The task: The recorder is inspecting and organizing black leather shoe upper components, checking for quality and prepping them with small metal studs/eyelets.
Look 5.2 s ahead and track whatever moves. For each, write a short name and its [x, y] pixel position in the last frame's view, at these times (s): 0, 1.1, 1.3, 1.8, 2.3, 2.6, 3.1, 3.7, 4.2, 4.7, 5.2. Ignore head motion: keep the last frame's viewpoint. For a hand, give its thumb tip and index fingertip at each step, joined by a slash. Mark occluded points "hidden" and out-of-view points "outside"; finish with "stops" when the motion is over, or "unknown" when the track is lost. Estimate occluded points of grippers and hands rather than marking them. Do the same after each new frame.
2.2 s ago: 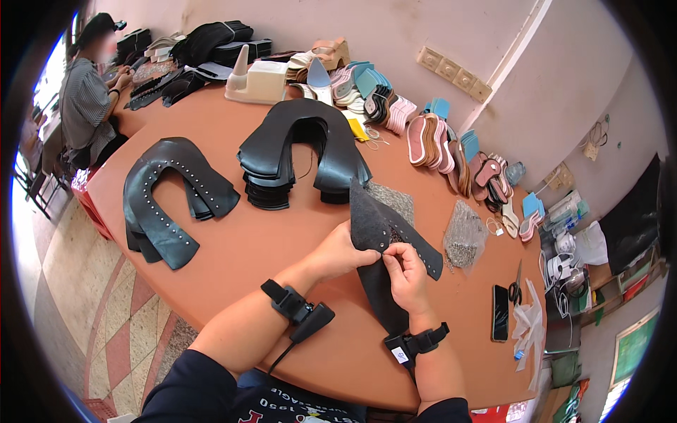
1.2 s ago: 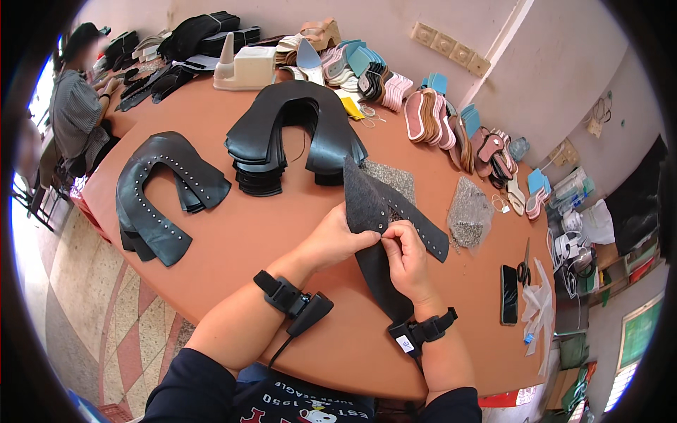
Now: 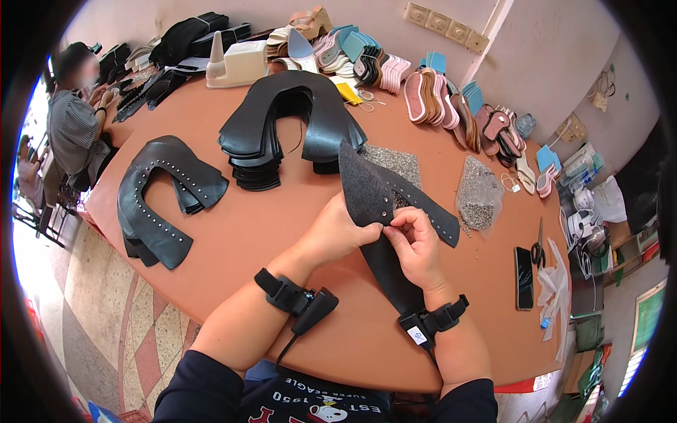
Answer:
left hand: [380, 228]/[381, 196] [383, 231]/[388, 203] [383, 231]/[388, 200] [385, 229]/[392, 202] [383, 234]/[392, 203] [382, 236]/[391, 204] [373, 224]/[379, 196] [372, 224]/[377, 197] [372, 239]/[379, 199] stops

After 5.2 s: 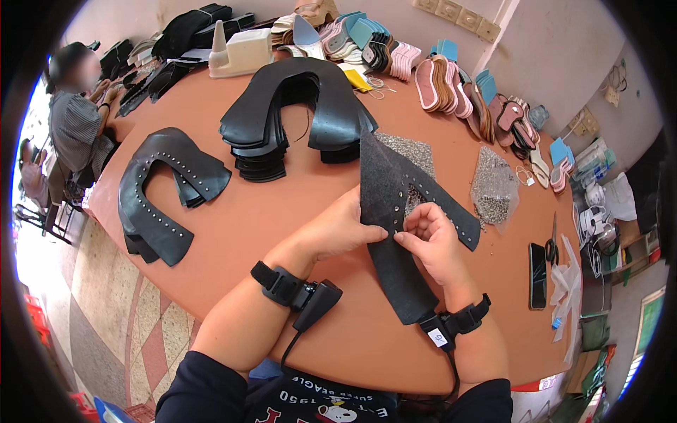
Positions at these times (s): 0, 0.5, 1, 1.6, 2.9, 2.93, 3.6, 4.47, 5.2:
left hand: [387, 235]/[397, 192] [383, 237]/[399, 198] [391, 240]/[401, 209] [383, 235]/[391, 198] [391, 234]/[398, 191] [392, 234]/[399, 189] [391, 236]/[401, 191] [383, 230]/[389, 206] [389, 226]/[393, 202]
right hand: [398, 232]/[400, 228] [393, 235]/[401, 237] [395, 234]/[407, 239] [417, 223]/[418, 220] [406, 229]/[409, 225] [406, 228]/[409, 226] [405, 225]/[419, 215] [423, 223]/[426, 218] [406, 238]/[409, 232]

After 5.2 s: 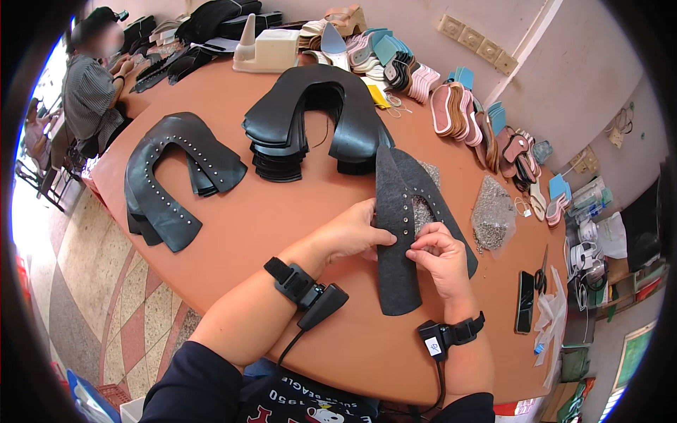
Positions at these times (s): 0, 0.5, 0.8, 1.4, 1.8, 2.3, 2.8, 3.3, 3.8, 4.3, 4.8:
black studded leather shoe upper: [400, 211] [400, 212] [406, 218] [401, 211] [403, 211] [406, 205] [408, 205] [413, 212] [412, 199] [409, 196] [414, 198]
right hand: [409, 253]/[413, 248] [404, 250]/[415, 240] [403, 252]/[415, 243] [420, 238]/[423, 233] [418, 250]/[421, 246] [411, 252]/[411, 246] [406, 251]/[410, 248] [404, 249]/[415, 251] [425, 242]/[427, 240] [416, 246]/[415, 241] [410, 247]/[414, 242]

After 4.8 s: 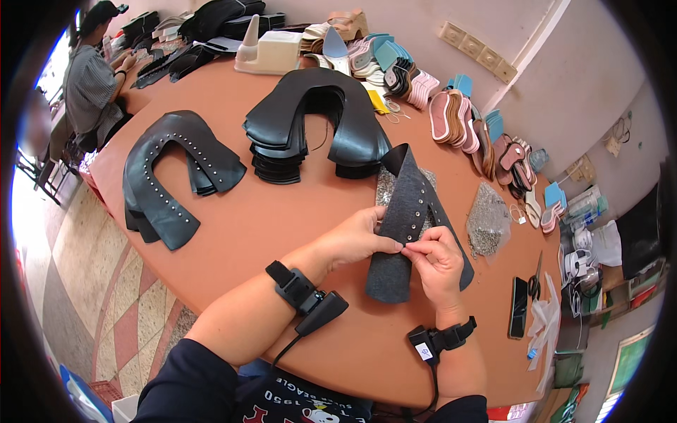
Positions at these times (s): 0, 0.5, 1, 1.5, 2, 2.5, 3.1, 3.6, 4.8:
left hand: [400, 247]/[408, 222] [398, 237]/[400, 216] [397, 240]/[401, 217] [393, 237]/[392, 211] [392, 243]/[393, 212] [397, 224]/[388, 199] [404, 228]/[396, 205] [398, 248]/[405, 211] [395, 233]/[394, 206]
right hand: [406, 251]/[409, 246] [412, 260]/[406, 242] [412, 253]/[403, 245] [422, 245]/[422, 243] [413, 247]/[418, 245] [405, 250]/[406, 249] [403, 247]/[404, 246] [407, 244]/[421, 238] [403, 248]/[404, 248]

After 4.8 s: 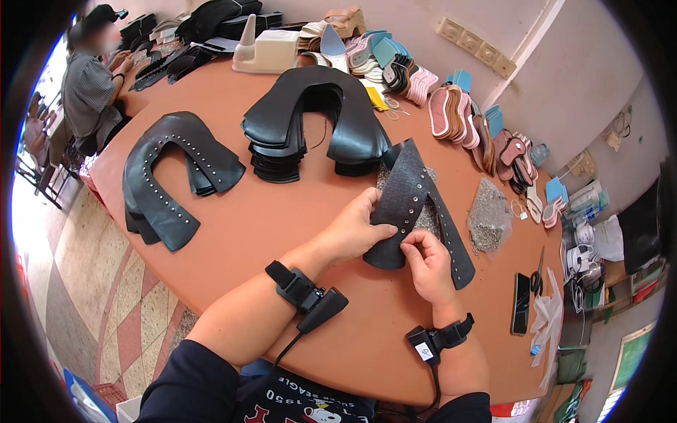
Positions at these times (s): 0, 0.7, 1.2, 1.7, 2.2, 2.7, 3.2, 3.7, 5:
black studded leather shoe upper: [409, 191] [414, 194] [408, 186] [409, 188] [411, 188] [414, 192] [418, 197] [415, 190] [355, 293]
left hand: [396, 231]/[395, 203] [398, 248]/[410, 211] [392, 227]/[392, 201] [396, 232]/[399, 201] [401, 233]/[403, 203] [399, 241]/[410, 209] [397, 248]/[410, 212] [400, 218]/[395, 174] [342, 265]/[345, 244]
right hand: [404, 245]/[406, 245] [408, 244]/[420, 241] [408, 246]/[409, 244] [404, 247]/[406, 245] [406, 246]/[412, 239] [398, 249]/[414, 235] [402, 251]/[408, 235] [443, 248]/[451, 236] [482, 285]/[482, 284]

